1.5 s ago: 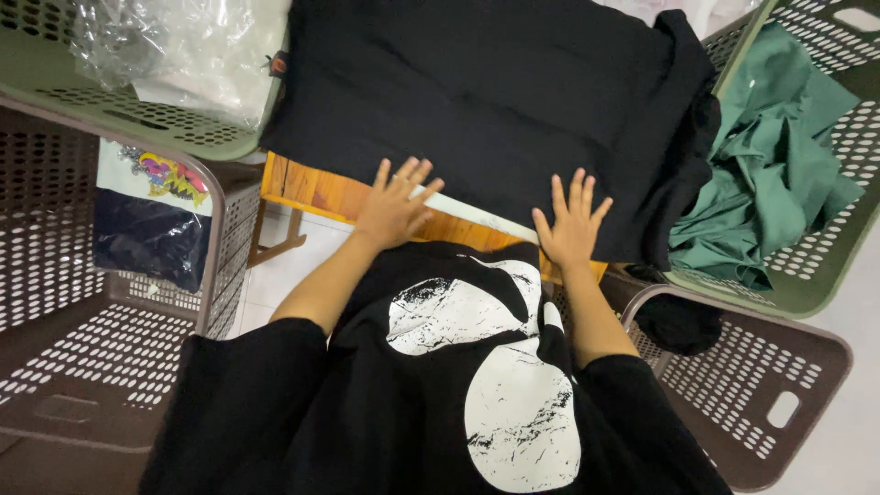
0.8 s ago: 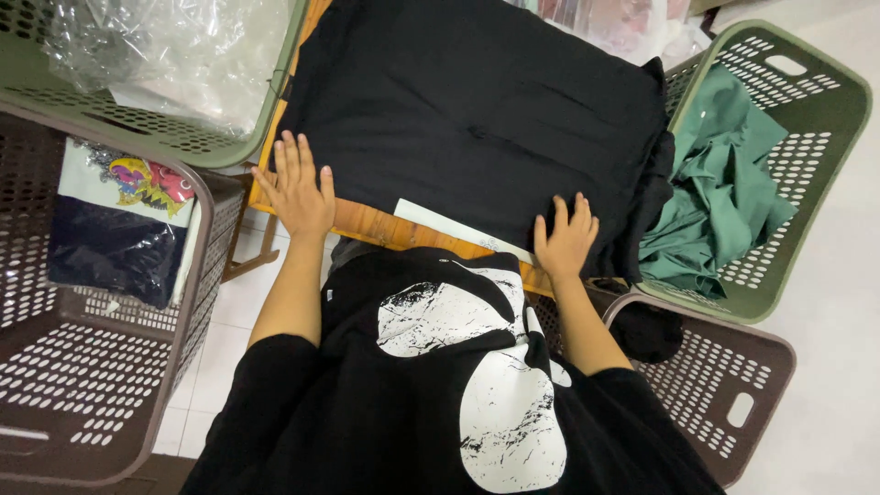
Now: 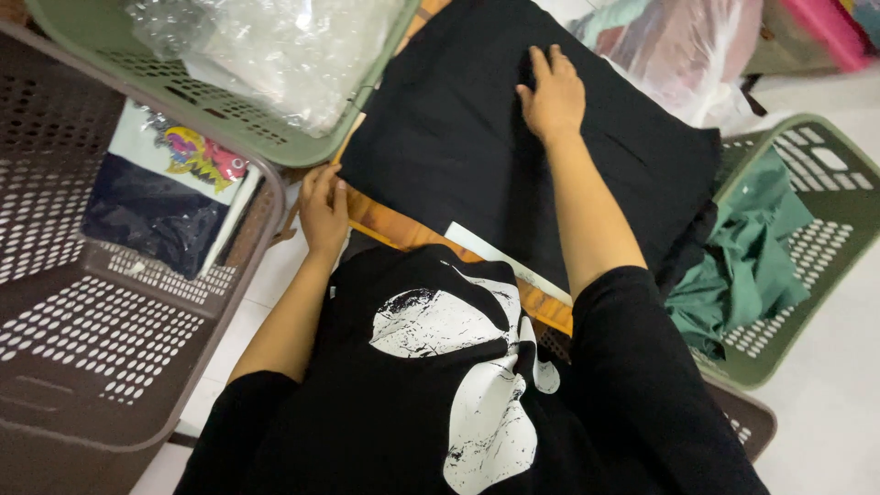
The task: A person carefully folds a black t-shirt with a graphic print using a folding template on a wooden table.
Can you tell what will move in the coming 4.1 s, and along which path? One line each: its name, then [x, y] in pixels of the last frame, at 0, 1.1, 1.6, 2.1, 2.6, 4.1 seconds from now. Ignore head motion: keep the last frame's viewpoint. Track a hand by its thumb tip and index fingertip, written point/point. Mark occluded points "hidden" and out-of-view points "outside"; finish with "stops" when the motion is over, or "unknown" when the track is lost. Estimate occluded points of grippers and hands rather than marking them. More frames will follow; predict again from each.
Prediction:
black t-shirt: [523, 144] [519, 123] [517, 129] [532, 135] [538, 163] [589, 176]
left hand: [339, 184]/[338, 167] [339, 163]/[329, 160] [333, 167]/[332, 167] [401, 186]/[402, 173] [408, 156]/[399, 141] [467, 166]/[468, 122]
right hand: [522, 89]/[535, 51] [532, 38]/[536, 31] [551, 35]/[554, 25] [469, 112]/[469, 109] [441, 215]/[446, 182] [693, 313]/[706, 310]

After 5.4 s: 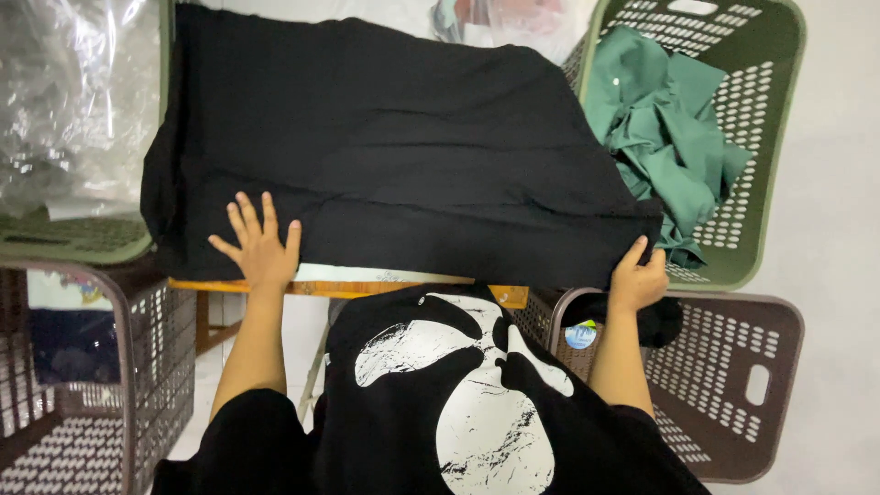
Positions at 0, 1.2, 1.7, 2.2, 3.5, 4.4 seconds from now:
black t-shirt: [385, 158] [368, 141] [378, 132] [386, 138] [373, 187] [365, 211]
left hand: [296, 225]/[268, 196] [238, 206]/[202, 175] [271, 37]/[248, 11] [256, 24]/[222, 3] [142, 54]/[137, 47] [160, 257]/[160, 218]
right hand: [643, 239]/[644, 261] [456, 218]/[465, 185] [569, 61]/[557, 25] [546, 90]/[550, 55] [619, 177]/[625, 156] [626, 243]/[602, 215]

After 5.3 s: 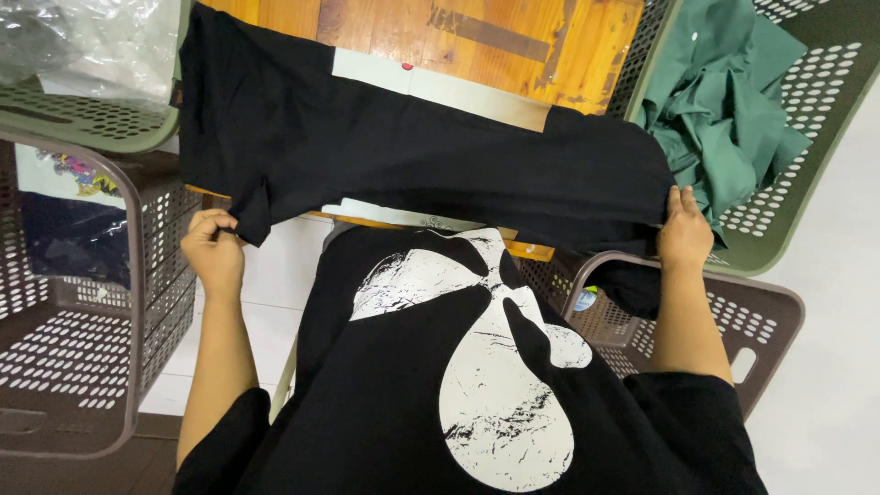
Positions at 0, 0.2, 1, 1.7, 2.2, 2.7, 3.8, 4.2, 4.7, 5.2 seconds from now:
black t-shirt: [426, 158] [427, 152] [412, 151] [411, 143] [407, 146] [398, 144] [377, 78] [386, 90] [396, 93] [409, 90]
white cardboard folding template: [426, 154] [426, 154] [426, 154] [426, 154] [426, 154] [434, 151] [410, 92] [414, 107] [414, 107] [414, 96]
left hand: [225, 223]/[237, 228] [225, 234]/[241, 241] [225, 36]/[202, 37] [184, 59]/[187, 51] [170, 21]/[178, 13] [187, 28]/[200, 12] [251, 12]/outside outside outside [344, 5]/outside
right hand: [677, 217]/[676, 187] [676, 218]/[674, 188] [555, 116]/[558, 98] [551, 113]/[558, 110] [550, 107]/[554, 109] [550, 105]/[554, 108] [413, 144]/[423, 90] [422, 157]/[414, 129] [438, 133]/[436, 103] [491, 65]/[515, 30]

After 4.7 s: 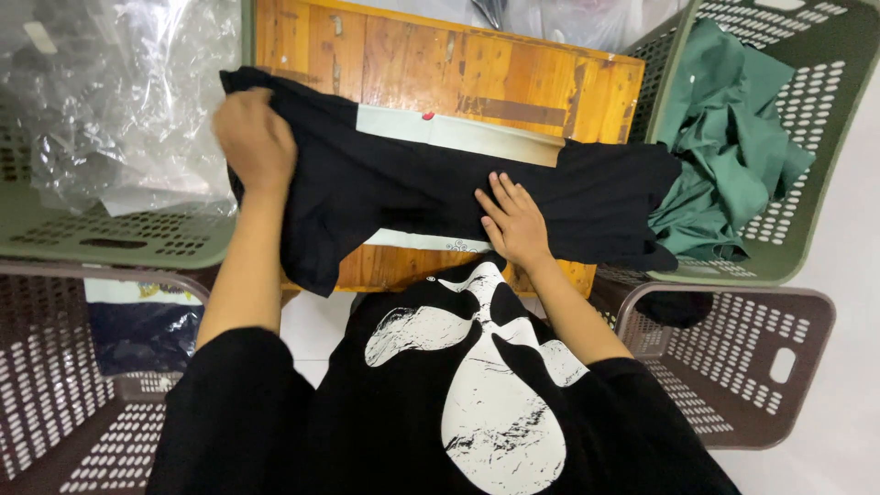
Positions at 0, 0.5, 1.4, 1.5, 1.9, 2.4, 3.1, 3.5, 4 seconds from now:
black t-shirt: [447, 190] [452, 179] [452, 179] [443, 179] [430, 180] [455, 185] [472, 188] [451, 191] [443, 187]
white cardboard folding template: [454, 186] [448, 174] [481, 184] stops
left hand: [269, 113]/[274, 98] [391, 122]/[372, 87] [328, 114]/[306, 74] [349, 137]/[331, 95] [336, 212]/[314, 184] [336, 244]/[322, 254] [342, 256]/[302, 232] [322, 253]/[321, 240] [285, 205]/[290, 194]
right hand: [484, 214]/[479, 188] [521, 145]/[537, 112] [520, 200]/[524, 167] [518, 199]/[523, 166] [519, 201]/[524, 168] [521, 247]/[526, 213] [414, 255]/[381, 236] [400, 276]/[387, 264] [410, 221]/[400, 209]

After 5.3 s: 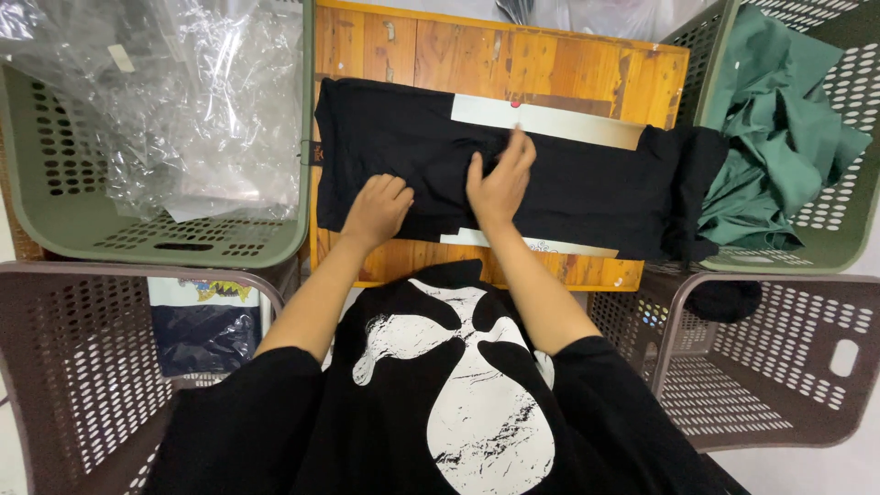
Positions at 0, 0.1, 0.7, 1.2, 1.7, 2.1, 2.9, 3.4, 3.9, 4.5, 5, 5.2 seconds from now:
black t-shirt: [516, 176] [516, 178] [515, 180] [519, 176] [480, 174] [480, 176] [485, 176] [493, 181] [494, 181] [501, 179] [507, 167] [511, 164]
white cardboard folding template: [539, 179] [539, 179] [539, 179] [539, 179] [466, 169] [404, 162] stops
left hand: [410, 198]/[405, 196] [409, 199]/[415, 179] [391, 167]/[368, 132] [370, 159]/[332, 151] [267, 147]/[248, 137] [310, 161]/[260, 142] [392, 208]/[401, 194] [395, 219]/[401, 207] [399, 220]/[406, 201] [441, 220]/[421, 210] [518, 160]/[502, 95] [530, 174]/[510, 90]
right hand: [477, 157]/[496, 138] [456, 174]/[461, 158] [461, 208]/[468, 172] [534, 251]/[550, 224] [491, 247]/[495, 219] [525, 246]/[530, 218] [629, 227]/[623, 213] [647, 224]/[641, 216] [645, 223]/[634, 209] [661, 217]/[659, 206] [517, 138]/[518, 103] [571, 139]/[580, 103]

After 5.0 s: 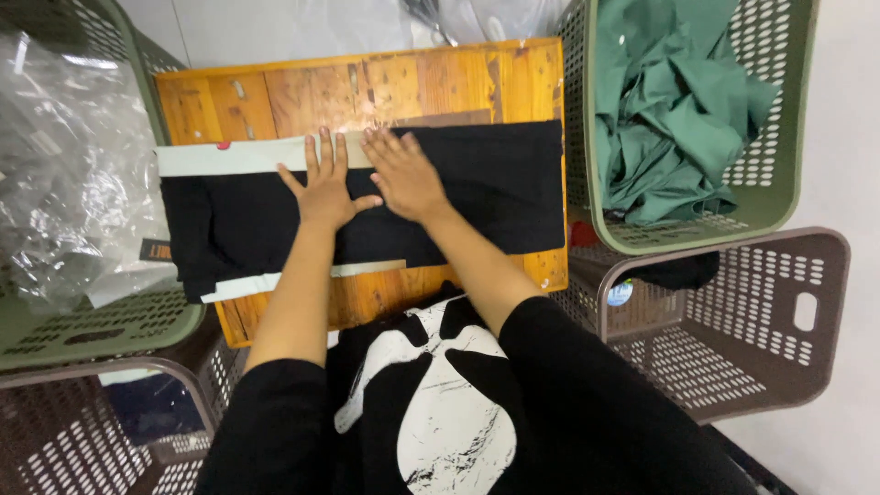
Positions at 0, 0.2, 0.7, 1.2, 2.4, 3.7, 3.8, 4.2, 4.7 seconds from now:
black t-shirt: [369, 209] [370, 206] [374, 207] [384, 219] [384, 234] [363, 249] stops
white cardboard folding template: [282, 213] [282, 213] [282, 213] [282, 213] [334, 233] [391, 251] stops
left hand: [376, 201]/[342, 140] [387, 215]/[345, 135] [396, 219]/[359, 141] [419, 267]/[430, 238] [469, 297]/[477, 254] [411, 269]/[378, 238] [406, 267]/[377, 237] [416, 280]/[413, 257] [424, 283]/[412, 255]
right hand: [374, 177]/[366, 143] [434, 165]/[432, 128] [482, 184]/[499, 145] [528, 231]/[536, 201] [612, 227]/[602, 218] [502, 274]/[511, 243] [504, 273]/[512, 242] [500, 270]/[512, 238] [493, 259]/[503, 226]

